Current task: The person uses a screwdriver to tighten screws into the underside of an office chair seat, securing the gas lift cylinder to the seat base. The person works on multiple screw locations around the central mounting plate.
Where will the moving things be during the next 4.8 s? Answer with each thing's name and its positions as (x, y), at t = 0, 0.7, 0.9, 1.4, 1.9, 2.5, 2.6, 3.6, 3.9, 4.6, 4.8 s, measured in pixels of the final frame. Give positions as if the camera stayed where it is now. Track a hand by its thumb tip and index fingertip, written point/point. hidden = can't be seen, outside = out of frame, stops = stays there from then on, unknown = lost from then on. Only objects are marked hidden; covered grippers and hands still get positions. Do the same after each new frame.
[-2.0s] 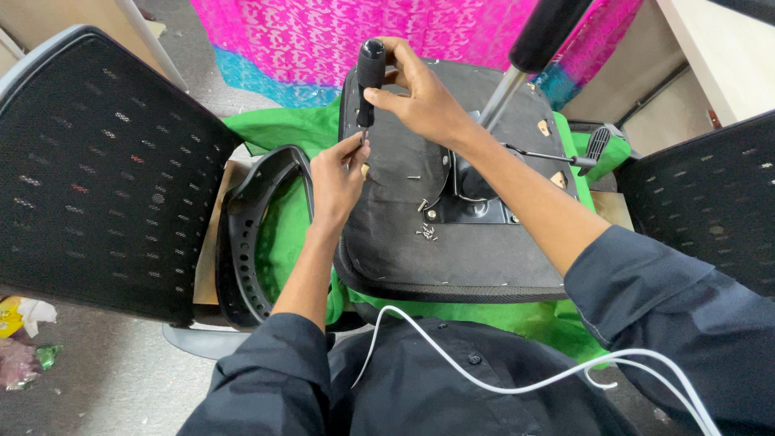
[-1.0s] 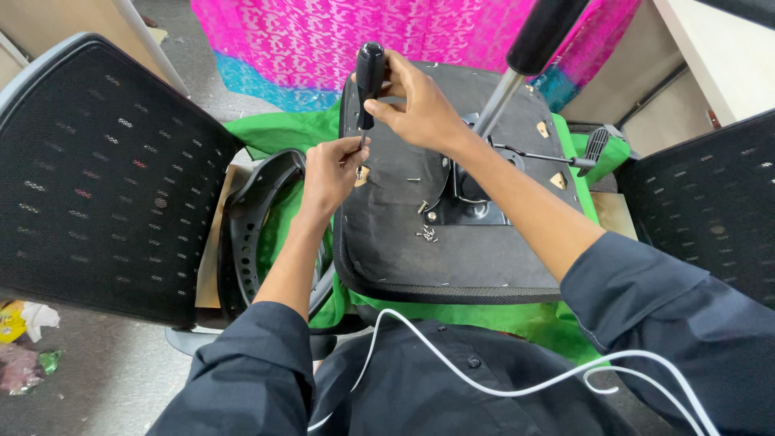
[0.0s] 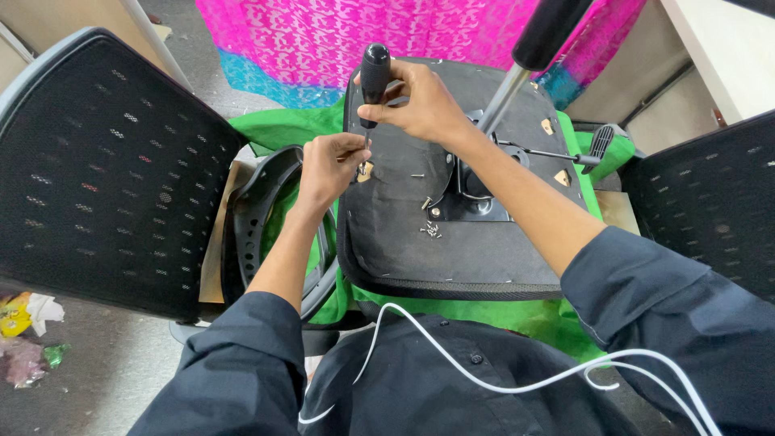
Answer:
black-handled screwdriver: (371, 102) (374, 102) (374, 100) (374, 98) (373, 99) (374, 100) (376, 102) (444, 96) (444, 101) (455, 118) (452, 120)
left hand: (367, 152)/(365, 140) (369, 148)/(372, 134) (368, 149)/(367, 138) (368, 146)/(367, 134) (370, 145)/(366, 134) (373, 149)/(366, 140) (374, 149)/(365, 137) (364, 168)/(357, 161) (368, 171)/(353, 169) (363, 172)/(358, 161) (361, 170)/(351, 168)
right hand: (364, 114)/(363, 83) (368, 111)/(364, 62) (366, 111)/(365, 64) (366, 110)/(362, 62) (367, 111)/(361, 62) (367, 115)/(361, 76) (367, 116)/(365, 81) (435, 103)/(449, 66) (434, 107)/(453, 75) (445, 120)/(476, 92) (452, 108)/(474, 90)

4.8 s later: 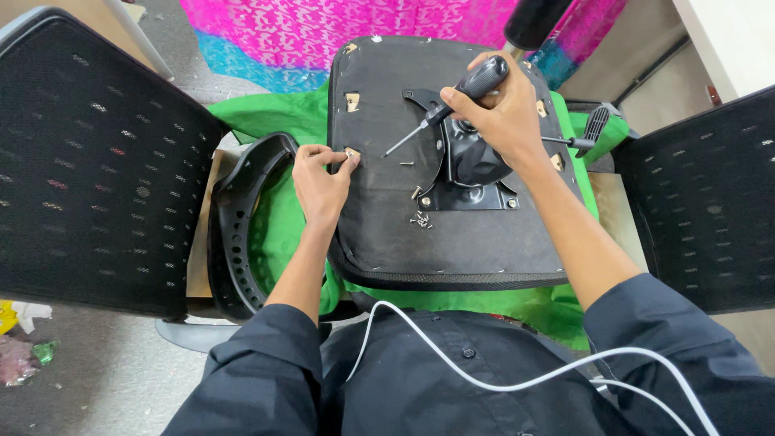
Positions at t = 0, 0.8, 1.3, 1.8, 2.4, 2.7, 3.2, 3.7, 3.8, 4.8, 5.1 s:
long silver bolt: (349, 154) (350, 157) (349, 156) (350, 157) (349, 157) (349, 155) (349, 157) hidden hidden (391, 174) (391, 174)
left hand: (354, 159)/(344, 157) (358, 162)/(353, 150) (357, 157)/(347, 152) (359, 160)/(344, 154) (356, 159)/(351, 152) (358, 158)/(346, 159) (347, 159)/(354, 157) (343, 157)/(353, 156) (341, 157)/(348, 157) (391, 162)/(392, 158) (390, 161)/(394, 156)
right hand: (448, 93)/(471, 72) (447, 95)/(469, 73) (447, 96)/(471, 74) (447, 96)/(470, 75) (447, 96)/(471, 76) (446, 96)/(469, 75) (445, 95)/(470, 75) (446, 95)/(472, 74) (446, 94)/(471, 73) (453, 87)/(481, 67) (451, 91)/(485, 61)

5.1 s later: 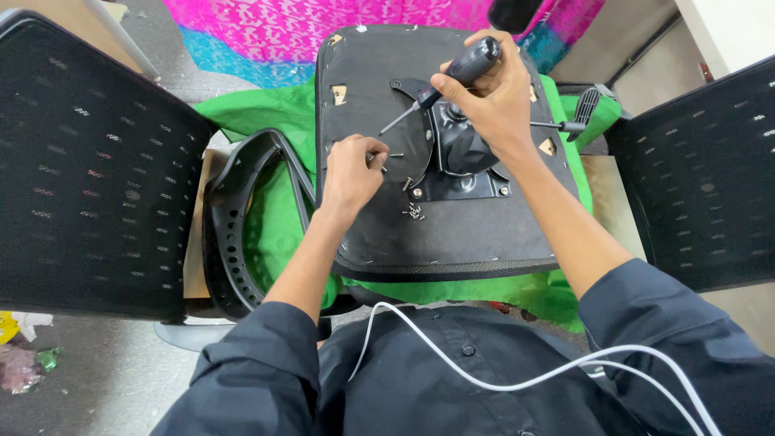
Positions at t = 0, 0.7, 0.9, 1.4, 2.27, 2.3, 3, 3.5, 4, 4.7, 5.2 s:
black-handled screwdriver: (438, 88) (459, 111) (456, 121) (442, 137) (440, 148) (439, 149) (456, 143) (480, 135) (482, 137) (478, 143) (473, 138)
silver round-headed bolt: (417, 193) (417, 193) (417, 193) (417, 193) (410, 199) (410, 199) (429, 183) (446, 175) (450, 171) stops
left hand: (380, 156)/(384, 151) (404, 182)/(401, 175) (401, 180)/(401, 173) (399, 180)/(400, 174) (400, 185)/(402, 178) (400, 186)/(402, 178) (409, 174)/(411, 163) (421, 172)/(424, 162) (430, 176)/(439, 162) (459, 170)/(460, 144) (463, 166)/(448, 155)
right hand: (437, 81)/(470, 49) (461, 95)/(490, 45) (456, 109)/(483, 63) (438, 132)/(459, 85) (479, 88)/(446, 116) (475, 88)/(445, 116) (498, 88)/(465, 107) (522, 92)/(487, 107) (519, 98)/(485, 113) (524, 97)/(482, 116) (519, 93)/(472, 115)

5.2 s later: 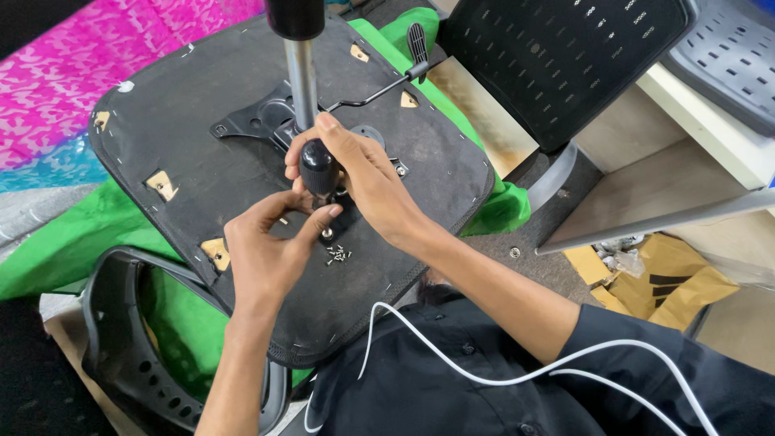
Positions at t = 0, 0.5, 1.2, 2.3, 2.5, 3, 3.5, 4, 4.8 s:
black-handled screwdriver: (321, 184) (330, 193) (323, 187) (304, 202) (305, 193) (301, 190) (291, 190) (282, 194) (300, 183)
left hand: (332, 211)/(308, 204) (343, 215)/(318, 201) (338, 209)/(314, 193) (325, 213)/(298, 193) (333, 214)/(305, 202) (317, 214)/(292, 199) (311, 218)/(286, 196) (307, 214)/(279, 190) (315, 212)/(284, 204)
right hand: (335, 123)/(302, 167) (342, 132)/(312, 169) (316, 172)/(300, 147) (313, 207)/(273, 151) (303, 214)/(273, 156) (302, 211)/(268, 147) (299, 217)/(258, 159) (294, 216)/(249, 171) (285, 204)/(274, 154)

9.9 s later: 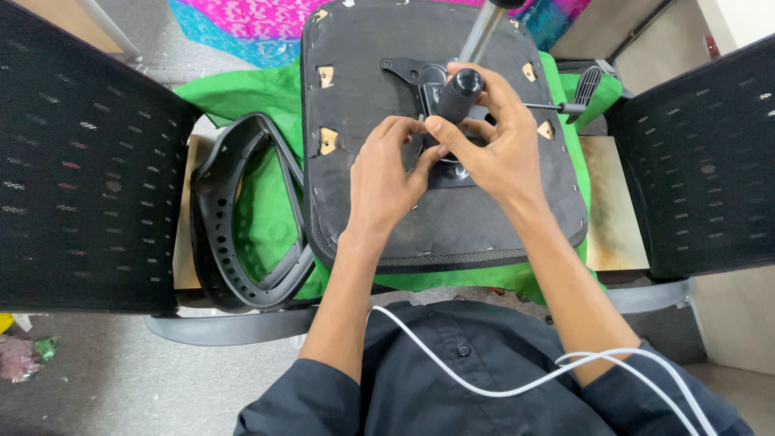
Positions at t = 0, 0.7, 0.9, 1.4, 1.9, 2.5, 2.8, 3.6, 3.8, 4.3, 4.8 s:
left hand: (443, 149)/(422, 133) (449, 153)/(424, 133) (446, 146)/(435, 123) (445, 145)/(429, 123) (446, 149)/(432, 128) (444, 142)/(431, 122) (448, 152)/(428, 131) (435, 146)/(432, 124) (438, 149)/(431, 125) (436, 146)/(428, 126) (443, 149)/(426, 121)
right hand: (431, 123)/(452, 73) (435, 121)/(453, 85) (437, 118)/(450, 77) (440, 116)/(457, 68) (443, 120)/(455, 67) (449, 115)/(460, 61) (441, 122)/(463, 74) (447, 119)/(461, 64) (446, 117)/(461, 65) (443, 117)/(458, 66) (433, 116)/(444, 63)

